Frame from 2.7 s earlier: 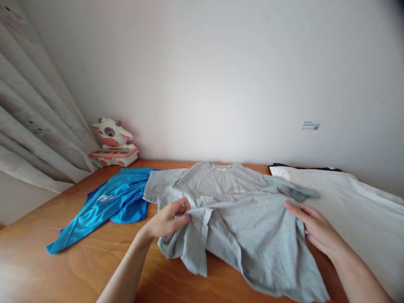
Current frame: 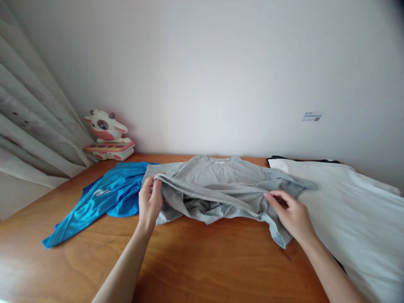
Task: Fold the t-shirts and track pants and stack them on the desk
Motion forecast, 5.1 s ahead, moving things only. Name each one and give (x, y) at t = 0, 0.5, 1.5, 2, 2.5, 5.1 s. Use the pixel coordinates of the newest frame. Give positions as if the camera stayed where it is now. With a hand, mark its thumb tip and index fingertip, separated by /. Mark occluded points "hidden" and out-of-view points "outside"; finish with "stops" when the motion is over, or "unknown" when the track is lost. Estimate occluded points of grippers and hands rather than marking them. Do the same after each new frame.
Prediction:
gray t-shirt: (221, 190) (221, 192) (222, 193) (225, 187) (222, 193) (228, 195)
left hand: (160, 178)/(164, 179) (175, 188)/(171, 187) (168, 197)/(158, 199) (155, 178)/(155, 174) (165, 201)/(171, 185) (144, 194)/(148, 195)
right hand: (267, 195)/(267, 197) (249, 242)/(247, 214) (280, 214)/(292, 220) (301, 186)/(301, 192) (275, 199)/(298, 185) (318, 214)/(316, 214)

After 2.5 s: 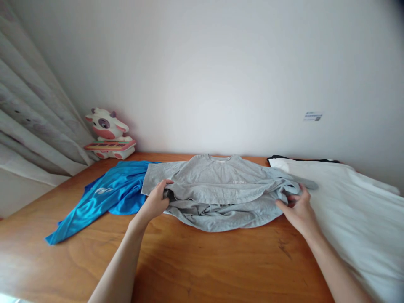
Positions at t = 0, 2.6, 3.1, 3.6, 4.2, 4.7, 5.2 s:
gray t-shirt: (222, 192) (228, 194) (220, 213) stops
left hand: (166, 200)/(172, 184) (146, 192)/(150, 194) (161, 206)/(162, 204) (162, 200)/(157, 195) (175, 177)/(170, 172) (203, 179)/(196, 169) (196, 183)/(189, 174)
right hand: (275, 198)/(298, 184) (318, 213)/(316, 213) (296, 230)/(289, 231) (270, 215)/(273, 212) (245, 187)/(254, 179) (239, 185)/(250, 175) (238, 184)/(248, 180)

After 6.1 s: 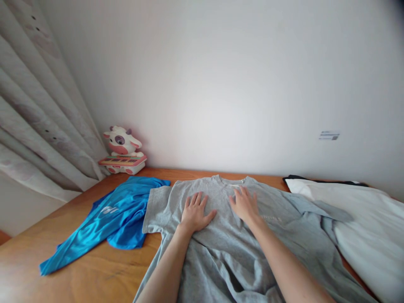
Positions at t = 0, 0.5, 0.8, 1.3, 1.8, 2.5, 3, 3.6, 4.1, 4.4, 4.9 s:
gray t-shirt: (230, 238) (230, 238) (240, 236) (244, 236) stops
left hand: (215, 210)/(208, 196) (197, 195)/(196, 190) (152, 191)/(161, 186) (152, 196)/(160, 189) (177, 192)/(181, 186) (208, 197)/(211, 197) (218, 193)/(217, 205) (177, 223)/(175, 223) (171, 221)/(176, 219) (177, 208)/(179, 202) (193, 197)/(193, 191)
right hand: (231, 197)/(234, 191) (213, 204)/(218, 195) (208, 212)/(209, 203) (209, 213)/(208, 206) (210, 208)/(210, 201) (218, 195)/(211, 194) unknown

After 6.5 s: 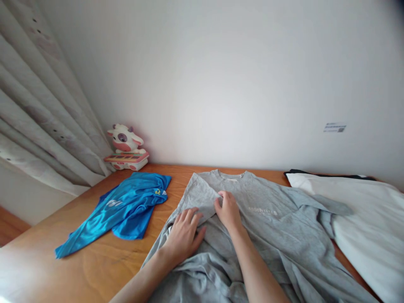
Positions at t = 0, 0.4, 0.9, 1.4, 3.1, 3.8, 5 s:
gray t-shirt: (240, 236) (241, 252) (241, 252) (241, 252) (231, 245) (229, 255) (225, 255)
left hand: (202, 226)/(203, 216) (205, 247)/(199, 214) (190, 256)/(185, 214) (220, 219)/(212, 200) (235, 219)/(233, 206) (245, 218)/(245, 201) (246, 213)/(246, 212)
right hand: (218, 198)/(218, 195) (214, 209)/(218, 201) (223, 210)/(226, 204) (246, 224)/(257, 209) (338, 211)/(350, 209) (299, 239)/(295, 233) (282, 195)/(276, 194)

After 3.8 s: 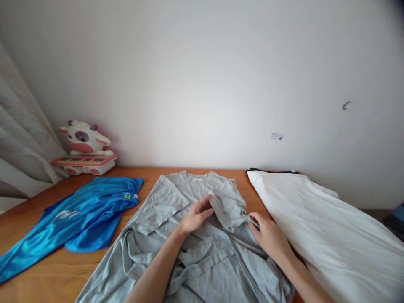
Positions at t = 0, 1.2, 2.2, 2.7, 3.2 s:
left hand: (213, 210)/(214, 196) (213, 205)/(214, 205) (217, 212)/(215, 201) (222, 218)/(224, 202) (223, 226)/(228, 220)
right hand: (253, 221)/(251, 218) (241, 188)/(237, 187) (233, 179)/(234, 176) (239, 229)/(234, 207) unknown

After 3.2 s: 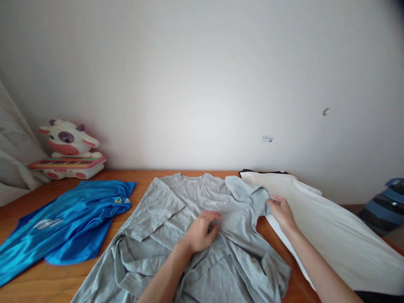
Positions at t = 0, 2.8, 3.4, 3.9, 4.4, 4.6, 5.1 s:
gray t-shirt: hidden (203, 251) (203, 251) (201, 242) (195, 232) stops
left hand: (219, 226)/(224, 221) (123, 282)/(125, 272) (170, 183)/(172, 183) (173, 181)/(173, 180) (186, 192)/(181, 186) (183, 190)/(179, 183) (182, 185)/(179, 179)

